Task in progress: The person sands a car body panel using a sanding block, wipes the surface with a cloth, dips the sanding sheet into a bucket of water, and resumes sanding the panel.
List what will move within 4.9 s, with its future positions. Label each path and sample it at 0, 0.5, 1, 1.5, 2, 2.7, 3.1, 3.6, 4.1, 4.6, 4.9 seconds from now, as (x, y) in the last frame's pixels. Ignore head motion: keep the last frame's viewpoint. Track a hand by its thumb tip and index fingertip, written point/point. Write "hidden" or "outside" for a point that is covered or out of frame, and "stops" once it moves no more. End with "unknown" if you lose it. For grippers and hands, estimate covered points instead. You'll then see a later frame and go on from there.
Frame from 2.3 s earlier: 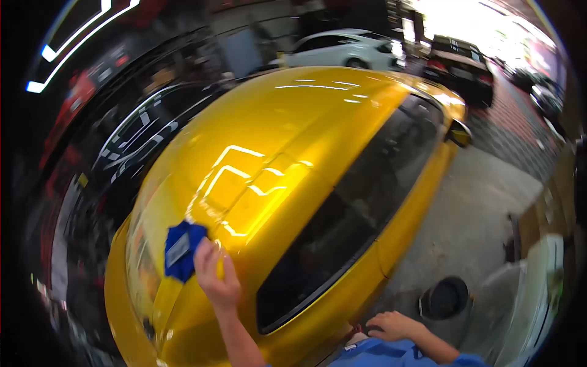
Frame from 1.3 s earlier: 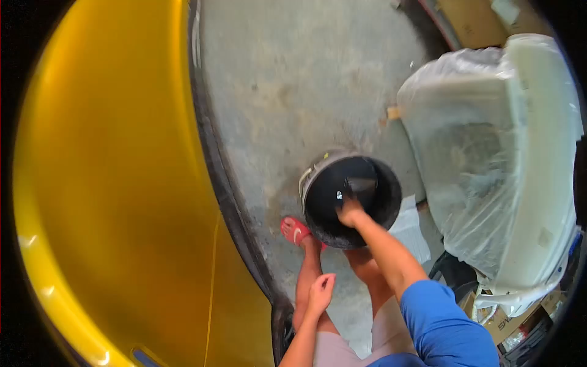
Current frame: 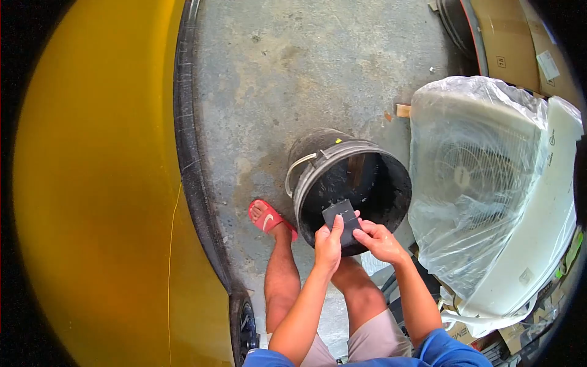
black sanding block with sandpaper sheet: (342, 221) (340, 223) (321, 213) (320, 214) (362, 231) (353, 211) (348, 201) (448, 340) hidden hidden hidden
left hand: (339, 216)/(351, 211) (324, 208)/(336, 212) (327, 214)/(321, 206) (332, 221)/(310, 200) (346, 215)/(327, 197) (337, 192)/(321, 168) (349, 196)/(332, 184) (438, 300)/(427, 303) unknown
right hand: (355, 233)/(350, 238) (366, 210)/(361, 211) (326, 169)/(329, 165) (329, 205)/(324, 199) (389, 214)/(368, 207) (367, 198)/(371, 187) (346, 203)/(348, 195) (465, 365)/(490, 355) unknown

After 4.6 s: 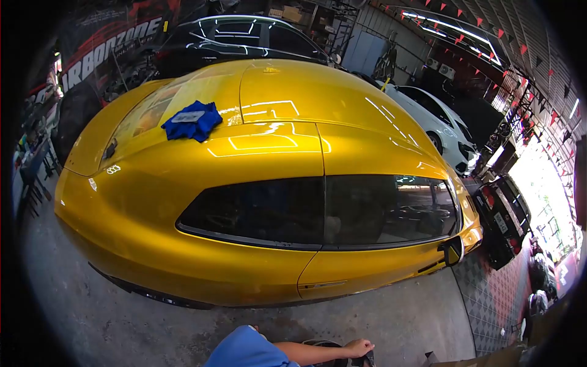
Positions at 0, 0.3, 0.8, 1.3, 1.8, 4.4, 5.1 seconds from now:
black sanding block with sandpaper sheet: (365, 359) outside outside (367, 364) outside outside (382, 214)
left hand: (376, 345)/(369, 349) (373, 359)/(368, 365) (364, 358)/(357, 364) (373, 355)/(368, 361) (371, 362)/(369, 366) (260, 334)/(251, 335) (229, 81)/(230, 85)
right hand: (364, 356)/(357, 357) outside/(367, 365) outside/(440, 360) (365, 366)/(368, 360) outside outside (376, 209)/(376, 207)

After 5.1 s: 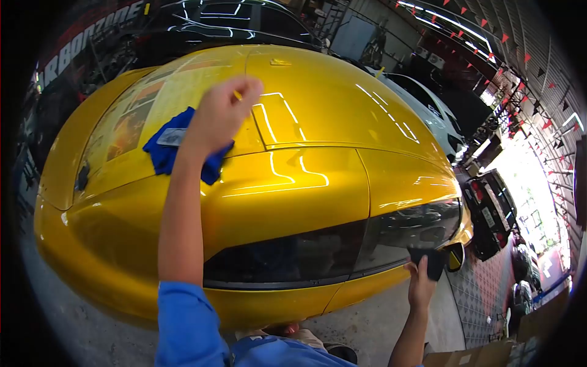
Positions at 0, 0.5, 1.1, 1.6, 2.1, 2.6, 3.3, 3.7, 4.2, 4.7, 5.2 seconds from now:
black sanding block with sandpaper sheet: (427, 261) (374, 170) (365, 167) (361, 165) (362, 164) (362, 164) (360, 163) (358, 159) (357, 160) (362, 165) (362, 161)
left hand: (258, 97)/(255, 100) (255, 80)/(253, 78) (251, 81)/(249, 79) (253, 84)/(251, 82) (255, 84)/(252, 81) (255, 86)/(253, 83) (256, 88)/(254, 82) (259, 88)/(257, 83) (261, 90)/(260, 84) stops
right hand: (424, 258)/(420, 251) (373, 183)/(357, 157) (366, 179)/(353, 158) (363, 177)/(350, 156) (364, 176)/(351, 156) (363, 172)/(351, 154) (362, 176)/(352, 155) (360, 172)/(350, 153) (361, 176)/(349, 156) (362, 176)/(352, 160) (363, 173)/(356, 158)

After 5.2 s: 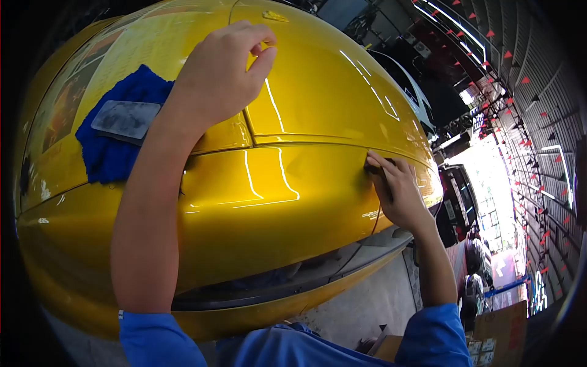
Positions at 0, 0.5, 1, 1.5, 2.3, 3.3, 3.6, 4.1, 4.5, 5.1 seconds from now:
black sanding block with sandpaper sheet: (381, 172) (379, 171) (380, 173) (378, 173) (378, 173) (379, 181) (377, 168) (381, 177) (385, 184) (422, 262)
left hand: (272, 52)/(268, 42) (269, 50)/(265, 41) (267, 49)/(263, 40) (270, 50)/(265, 45) (271, 57)/(267, 49) (275, 60)/(269, 51) (276, 60)/(269, 53) (275, 62)/(270, 53) (278, 61)/(276, 52) (416, 280)/(422, 243)
right hand: (379, 188)/(373, 166) (377, 182)/(370, 160) (377, 185)/(368, 164) (378, 188)/(366, 165) (376, 184)/(364, 163) (377, 200)/(366, 173) (375, 181)/(366, 159) (376, 188)/(371, 166) (386, 192)/(380, 172) (429, 258)/(413, 243)

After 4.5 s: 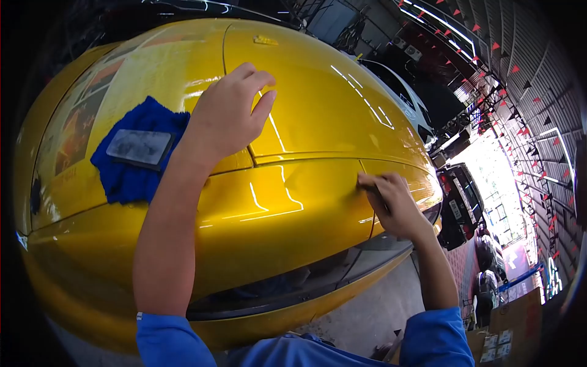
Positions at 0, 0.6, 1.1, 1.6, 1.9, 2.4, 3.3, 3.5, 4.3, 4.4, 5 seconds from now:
black sanding block with sandpaper sheet: (375, 190) (419, 258) (410, 258) (389, 192) (376, 188) (372, 181) (366, 180) (366, 184) (371, 185) (370, 187) (417, 185)
left hand: (268, 92)/(266, 83) (411, 275)/(412, 239) (389, 269)/(391, 257) (386, 101)/(381, 92) (274, 28)/(275, 28) (267, 53)/(266, 59) (270, 61)/(268, 62) (272, 62)/(271, 64) (273, 57)/(269, 53) stops
right hand: (377, 197)/(369, 180) (425, 254)/(407, 242) (410, 256)/(389, 245) (385, 205)/(384, 181) (380, 204)/(367, 177) (374, 194)/(360, 175) (368, 195)/(354, 176) (369, 198)/(355, 180) (374, 204)/(360, 183) (374, 205)/(360, 183) (423, 177)/(404, 167)

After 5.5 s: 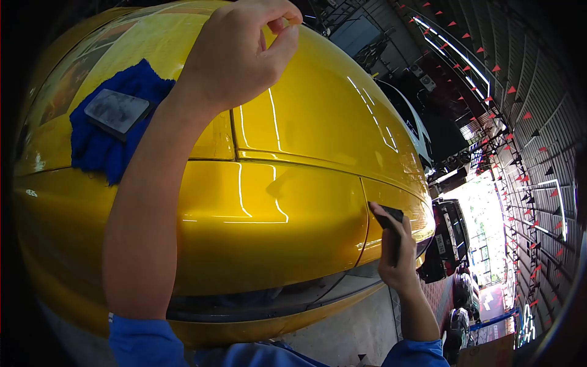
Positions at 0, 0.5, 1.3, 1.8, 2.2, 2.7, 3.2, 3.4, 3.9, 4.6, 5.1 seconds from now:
black sanding block with sandpaper sheet: (390, 224) (378, 211) (374, 206) (371, 208) (368, 204) (368, 203) (366, 195) (368, 191) (367, 191) (372, 200) (369, 201)
left hand: (292, 32)/(295, 23) (290, 36)/(295, 26) (294, 43)/(295, 35) (296, 42)/(295, 36) (295, 43)/(294, 38) (295, 43)/(296, 35) (293, 44)/(293, 36) (297, 40)/(297, 32) (295, 42)/(296, 34) (300, 47)/(302, 39) (298, 45)/(301, 39)
right hand: (387, 231)/(379, 209) (372, 230)/(367, 198) (371, 224)/(361, 201) (367, 230)/(355, 201) (367, 235)/(353, 203) (365, 230)/(352, 202) (367, 218)/(354, 192) (368, 214)/(355, 188) (365, 213)/(352, 185) (368, 215)/(356, 190) (367, 224)/(353, 194)

